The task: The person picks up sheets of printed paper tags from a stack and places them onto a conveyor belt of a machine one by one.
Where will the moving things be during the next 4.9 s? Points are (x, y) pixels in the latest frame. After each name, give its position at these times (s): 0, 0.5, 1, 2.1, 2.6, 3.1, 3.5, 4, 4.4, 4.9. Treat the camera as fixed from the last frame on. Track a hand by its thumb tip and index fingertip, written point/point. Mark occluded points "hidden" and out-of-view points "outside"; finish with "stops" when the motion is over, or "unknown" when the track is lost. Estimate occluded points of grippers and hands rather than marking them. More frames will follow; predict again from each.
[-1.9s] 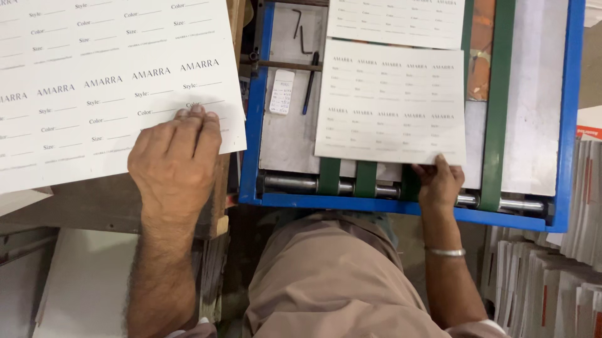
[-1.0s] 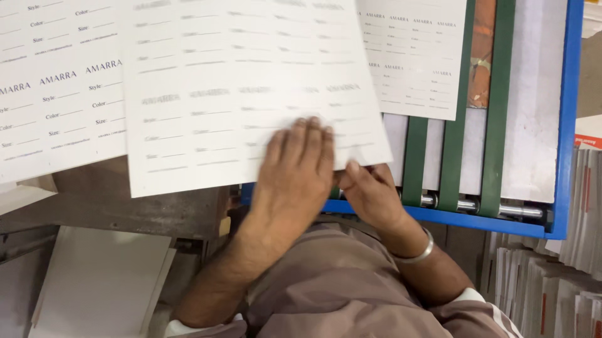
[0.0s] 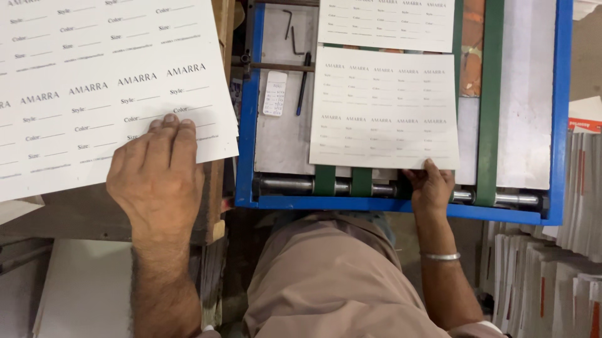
white printed tag sheet: (384, 108) (382, 76) (394, 54) (394, 54) hidden hidden hidden hidden hidden hidden
white printed tag sheet: (99, 80) (88, 84) (225, 98) (385, 96) (387, 25) (387, 25) (387, 25) (387, 25) hidden hidden
white printed tag sheet: hidden hidden (44, 88) (94, 77) (87, 80) (294, 86) (391, 112) (387, 100) (390, 68) (390, 68)
white printed tag sheet: hidden hidden hidden hidden hidden (91, 73) (100, 75) (107, 76) (101, 87) (226, 94)
left hand: (184, 132)/(183, 130) (190, 162)/(178, 136) (315, 184)/(312, 146) (190, 131)/(191, 124) (148, 141)/(146, 104) (279, 172)/(253, 128) (191, 134)/(187, 119) (195, 127)/(194, 124) (166, 157)/(150, 130) (337, 190)/(320, 143)
right hand: (429, 159)/(427, 154) (424, 137)/(414, 135) (347, 172)/(335, 149) (432, 141)/(431, 135) (403, 149)/(395, 139) (392, 132)/(386, 134) (439, 161)/(439, 164) (425, 148)/(420, 147) (423, 145)/(415, 142) (348, 154)/(336, 146)

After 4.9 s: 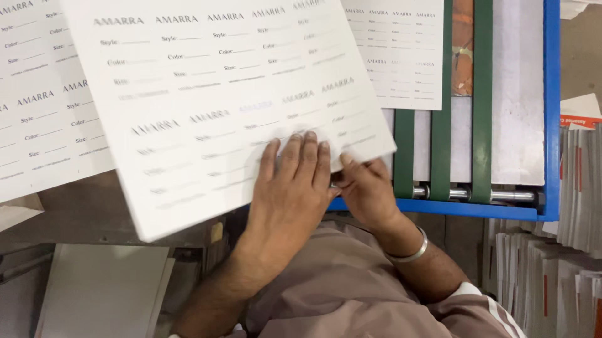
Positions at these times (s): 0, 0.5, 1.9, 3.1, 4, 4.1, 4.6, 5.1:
white printed tag sheet: (226, 94) (394, 105) (390, 55) (390, 55) hidden hidden hidden hidden
white printed tag sheet: (45, 94) (97, 74) (221, 99) (384, 97) (405, 46) stops
white printed tag sheet: hidden hidden (35, 92) (110, 74) (230, 88) (280, 77) (393, 120) (385, 96)
white printed tag sheet: hidden hidden hidden hidden (35, 85) (35, 85) (97, 79) (100, 77)
left hand: (336, 188)/(319, 142) (186, 134)/(184, 115) (327, 179)/(324, 137) (197, 132)/(199, 122) (327, 189)/(312, 140) (294, 177)/(277, 138) (193, 126)/(189, 117) (196, 127)/(196, 117)
right hand: (347, 153)/(334, 145) (434, 153)/(433, 152) (342, 167)/(326, 145) (428, 144)/(425, 138) (362, 140)/(351, 136) (385, 131)/(380, 132) (434, 169)/(434, 170) (424, 142)/(420, 141)

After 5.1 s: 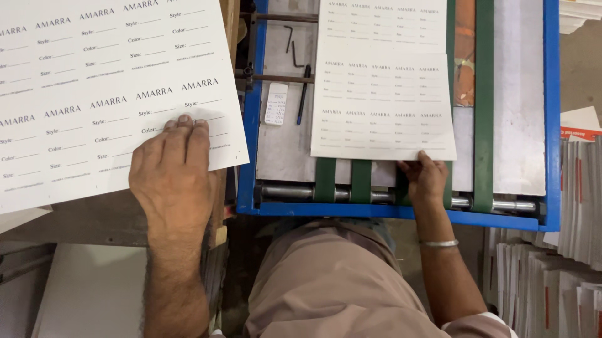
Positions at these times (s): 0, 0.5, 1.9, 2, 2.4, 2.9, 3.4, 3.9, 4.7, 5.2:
white printed tag sheet: (383, 105) (373, 23) (373, 23) (373, 23) (373, 23) hidden hidden hidden hidden hidden
white printed tag sheet: (111, 89) (80, 97) (379, 108) (379, 102) (371, 30) (371, 30) (371, 30) (371, 30) hidden hidden
white printed tag sheet: hidden hidden (108, 89) (106, 91) (86, 95) (273, 91) (390, 125) (382, 103) (372, 35) (372, 35)
white printed tag sheet: hidden hidden hidden hidden hidden (83, 94) (106, 90) (108, 91) (244, 96) (392, 114)
white printed tag sheet: hidden hidden hidden hidden hidden hidden hidden hidden (56, 101) (103, 87)
left hand: (200, 136)/(200, 127) (178, 155)/(181, 111) (200, 139)/(197, 134) (201, 137)/(198, 133) (166, 149)/(157, 123) (317, 191)/(304, 149) (200, 141)/(197, 123) (199, 139)/(201, 129) (337, 196)/(325, 151) (198, 137)/(192, 116)
right hand: (423, 150)/(419, 149) (401, 148)/(391, 142) (428, 154)/(428, 147) (425, 147)/(424, 139) (414, 151)/(407, 145) (372, 151)/(362, 140) (434, 167)/(432, 171) (420, 149)/(413, 148) (354, 164)/(345, 144) (436, 156)/(436, 159)

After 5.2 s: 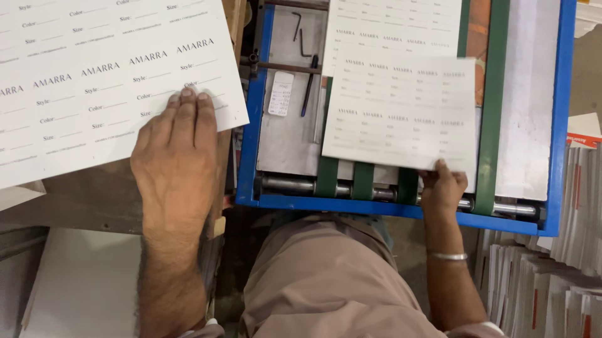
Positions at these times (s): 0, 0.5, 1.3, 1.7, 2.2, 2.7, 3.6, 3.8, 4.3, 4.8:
white printed tag sheet: (401, 113) (386, 114) (398, 21) (398, 21) (398, 21) (398, 21) hidden hidden hidden hidden
white printed tag sheet: (108, 64) (119, 70) (224, 81) (350, 72) (385, 125) (389, 93) (414, 25) stops
white printed tag sheet: hidden hidden (42, 75) (42, 75) (117, 63) (115, 66) (134, 75) (258, 76) (399, 103) (396, 86)
white printed tag sheet: hidden hidden hidden hidden hidden hidden hidden (54, 74) (112, 63) (117, 72)
left hand: (205, 123)/(200, 102) (206, 126)/(206, 121) (292, 166)/(294, 133) (273, 158)/(254, 117) (204, 126)/(202, 109) (204, 129)/(205, 113) (211, 147)/(209, 108) (327, 172)/(328, 131) (195, 121)/(187, 92) (195, 141)/(197, 108)
right hand: (440, 158)/(440, 160) (424, 164)/(419, 160) (356, 175)/(342, 155) (412, 141)/(406, 142) (428, 182)/(422, 181) (424, 146)/(417, 144) (387, 135)/(375, 125) (354, 155)/(343, 129) (436, 151)/(437, 152) (425, 136)/(423, 130)

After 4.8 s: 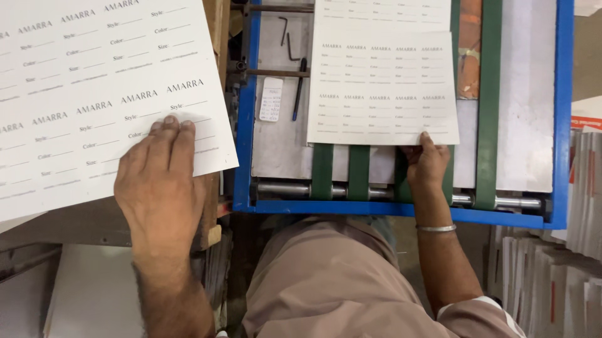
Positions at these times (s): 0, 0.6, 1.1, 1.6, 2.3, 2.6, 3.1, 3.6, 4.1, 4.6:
white printed tag sheet: (382, 87) (432, 39) (432, 39) (432, 39) (432, 39) hidden hidden hidden hidden hidden
white printed tag sheet: (99, 99) (92, 100) (268, 103) (367, 122) (400, 70) (398, 56) outside stops
white printed tag sheet: hidden hidden (77, 97) (90, 88) (127, 109) (127, 115) (223, 103) (390, 95) (389, 84) outside
white printed tag sheet: hidden hidden hidden hidden hidden hidden (35, 110) (88, 100) (116, 94) (101, 111)
left hand: (185, 157)/(184, 125) (144, 184)/(148, 134) (291, 184)/(271, 142) (158, 155)/(160, 136) (221, 167)/(208, 153) (219, 180)/(211, 155) (299, 178)/(290, 138) (192, 163)/(182, 132) (208, 161)/(199, 132) (210, 175)/(202, 140)
right hand: (424, 132)/(422, 125) (389, 146)/(381, 141) (373, 143)/(366, 130) (417, 169)/(417, 164) (446, 114)/(445, 107) (447, 110)/(442, 114) (322, 184)/(308, 158) (426, 139)/(423, 135) (421, 133)/(416, 130) (416, 125)/(409, 124)

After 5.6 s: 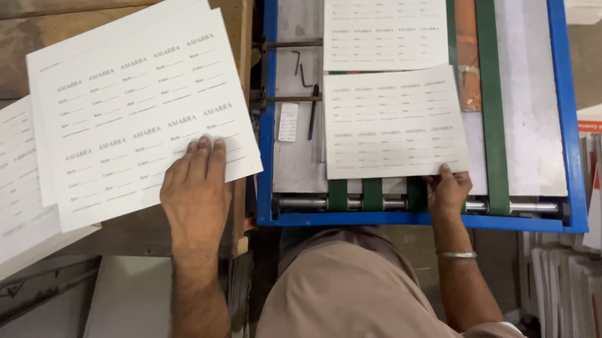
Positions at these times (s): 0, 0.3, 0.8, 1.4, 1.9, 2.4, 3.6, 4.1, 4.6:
white printed tag sheet: (395, 124) (406, 105) (447, 60) (447, 60) (447, 60) (447, 60) hidden hidden hidden
white printed tag sheet: (146, 122) (156, 125) (163, 126) (271, 117) (400, 124) (395, 102) (395, 24) stops
white printed tag sheet: hidden hidden hidden (110, 122) (147, 121) (153, 129) (379, 95) (393, 123) (393, 89)
white printed tag sheet: hidden hidden hidden hidden hidden hidden (140, 112) (148, 127) (151, 129)
left hand: (216, 165)/(217, 142) (224, 179)/(219, 151) (224, 192)/(222, 158) (307, 188)/(285, 152) (216, 176)/(215, 149) (218, 178)/(215, 158) (223, 171)/(214, 139) (222, 174)/(220, 155) (227, 183)/(221, 159)
right hand: (445, 163)/(446, 155) (436, 149)/(435, 143) (432, 142)/(428, 140) (372, 147)/(363, 138) (447, 170)/(448, 162) (432, 143)/(428, 138) (440, 137)/(439, 132) (437, 168)/(435, 163) (425, 132)/(418, 130)

